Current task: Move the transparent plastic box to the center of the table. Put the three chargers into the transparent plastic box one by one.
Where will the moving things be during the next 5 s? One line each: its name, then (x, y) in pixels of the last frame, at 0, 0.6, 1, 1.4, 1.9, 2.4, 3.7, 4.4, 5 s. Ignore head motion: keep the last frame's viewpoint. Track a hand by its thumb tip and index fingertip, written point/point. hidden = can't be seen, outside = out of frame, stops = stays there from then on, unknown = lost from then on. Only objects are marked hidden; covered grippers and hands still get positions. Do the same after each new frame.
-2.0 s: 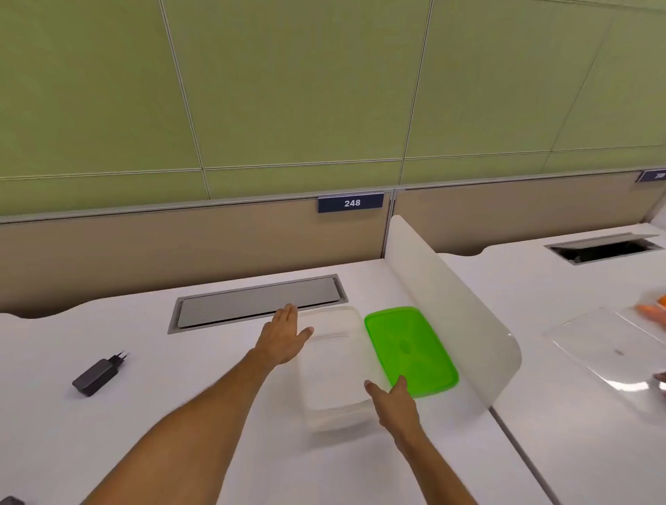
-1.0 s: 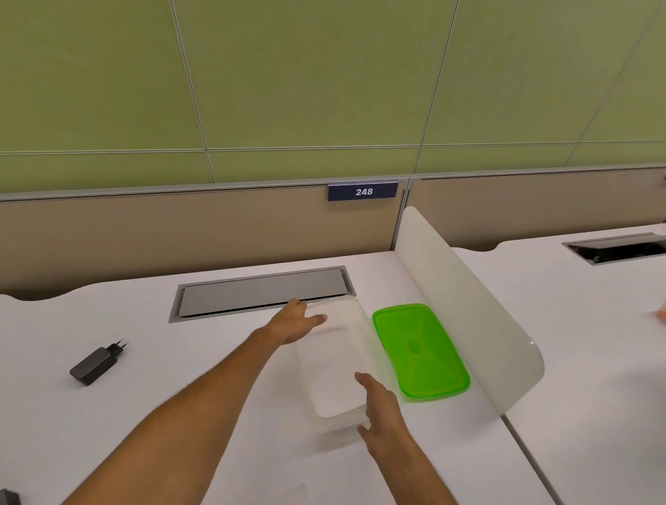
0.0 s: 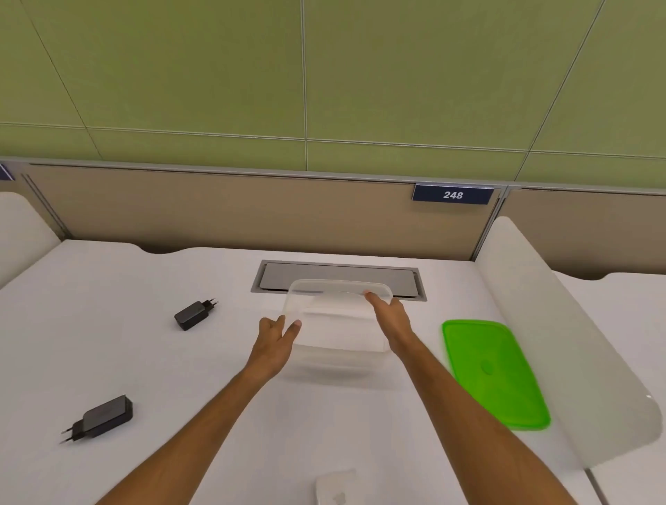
white square charger: (338, 489) (338, 489) (338, 489) (338, 489) (338, 489) outside (344, 339) (343, 345) (341, 339)
left hand: (297, 319)/(283, 317) (291, 325)/(277, 318) (276, 353)/(263, 336) (236, 418)/(220, 392) (244, 433)/(226, 405) (240, 429)/(221, 402) stops
right hand: (367, 288)/(386, 298) (362, 294)/(386, 303) (368, 301)/(399, 302) (365, 353)/(394, 339) (312, 456)/(344, 419) (313, 501)/(342, 469) (331, 344)/(334, 320) (336, 347)/(333, 335) (173, 364)/(176, 356)

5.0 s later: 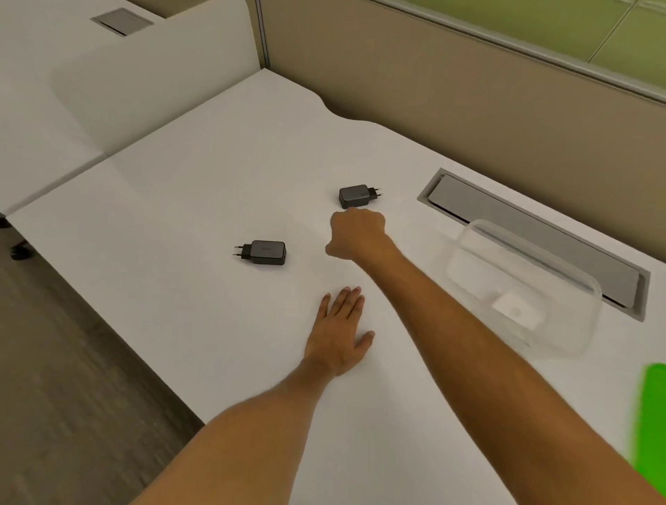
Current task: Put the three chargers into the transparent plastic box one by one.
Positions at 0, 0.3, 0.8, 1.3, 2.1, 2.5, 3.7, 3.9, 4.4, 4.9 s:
longer dark gray charger: (264, 252) (264, 252) (255, 252) (322, 222) (509, 243) (518, 277) (525, 288) stops
right hand: (339, 241)/(342, 233) (278, 257)/(273, 235) (274, 261)/(266, 241) (331, 231)/(338, 213) (515, 260)/(522, 240) (527, 282)/(528, 277) (452, 215)/(452, 219) (418, 215)/(417, 218) (371, 212)/(363, 189) (361, 213)/(353, 186)

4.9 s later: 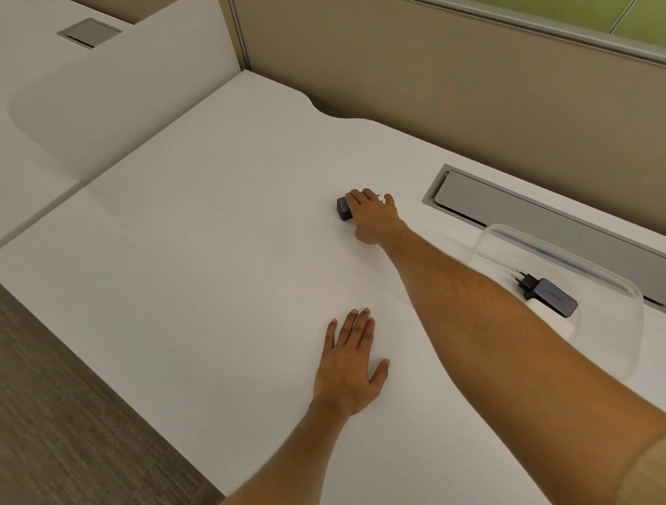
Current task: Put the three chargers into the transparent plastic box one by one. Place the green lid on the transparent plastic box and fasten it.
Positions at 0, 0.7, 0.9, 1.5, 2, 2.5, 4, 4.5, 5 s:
shorter black charger: (349, 207) (372, 261) (391, 253) (508, 264) (481, 283) (474, 288) (481, 297) stops
left hand: (385, 356)/(366, 318) (384, 357)/(367, 316) (384, 357)/(368, 316) (384, 359)/(368, 317) (384, 358)/(368, 317) (384, 359)/(367, 317) (386, 353)/(378, 317) (423, 320)/(410, 276) (517, 305)/(494, 259)
right hand: (363, 224)/(351, 194) (379, 265)/(382, 250) (398, 264)/(403, 250) (512, 287)/(520, 278) (487, 297)/(499, 282) (475, 288)/(495, 283) outside outside outside

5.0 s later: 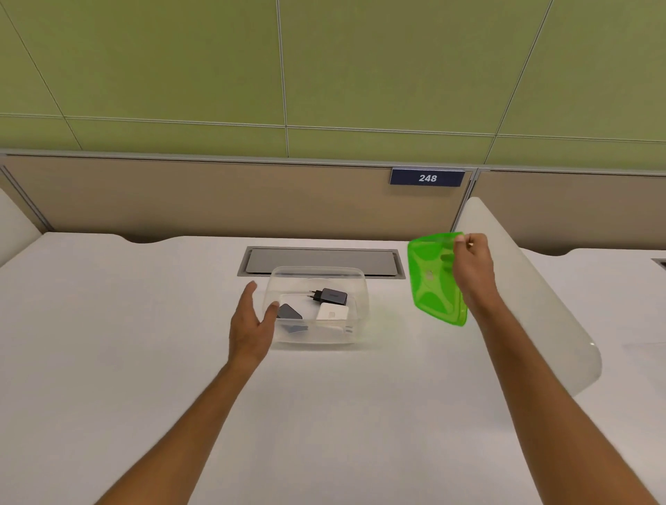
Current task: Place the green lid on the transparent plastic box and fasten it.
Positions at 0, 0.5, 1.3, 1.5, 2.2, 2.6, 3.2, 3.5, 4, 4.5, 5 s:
green plastic lid: (437, 277) (346, 258) (310, 268) (312, 277) (315, 288) stops
left hand: (275, 302)/(256, 283) (297, 276)/(286, 267) (267, 283)/(271, 274) (269, 290)/(273, 283) (272, 299)/(269, 288) (265, 295)/(267, 313) (266, 299)/(267, 310) (273, 279)/(271, 277) (278, 258)/(277, 276) (275, 261)/(271, 273) (275, 264)/(274, 275)
right hand: (459, 235)/(454, 242) (388, 212)/(380, 218) (355, 254)/(357, 243) (355, 265)/(358, 253) (355, 279)/(359, 266) stops

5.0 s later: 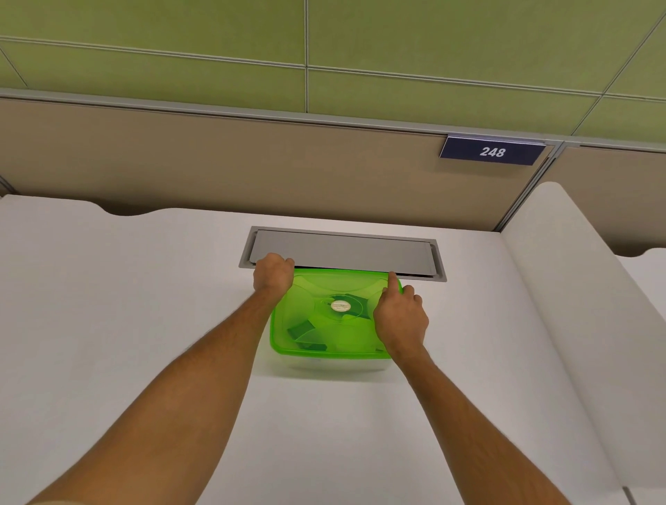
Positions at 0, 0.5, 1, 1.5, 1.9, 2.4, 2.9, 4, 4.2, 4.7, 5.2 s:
left hand: (286, 261)/(286, 276) (334, 282)/(320, 263) (330, 313)/(309, 279) stops
right hand: (391, 293)/(395, 272) (393, 288)/(406, 299) (403, 297)/(413, 317) (411, 301)/(407, 319) (401, 303)/(405, 333) (412, 308)/(406, 329) (398, 288)/(409, 305) (389, 276)/(406, 300) (395, 295)/(410, 322) (414, 307)/(411, 326) (419, 313)/(411, 326)

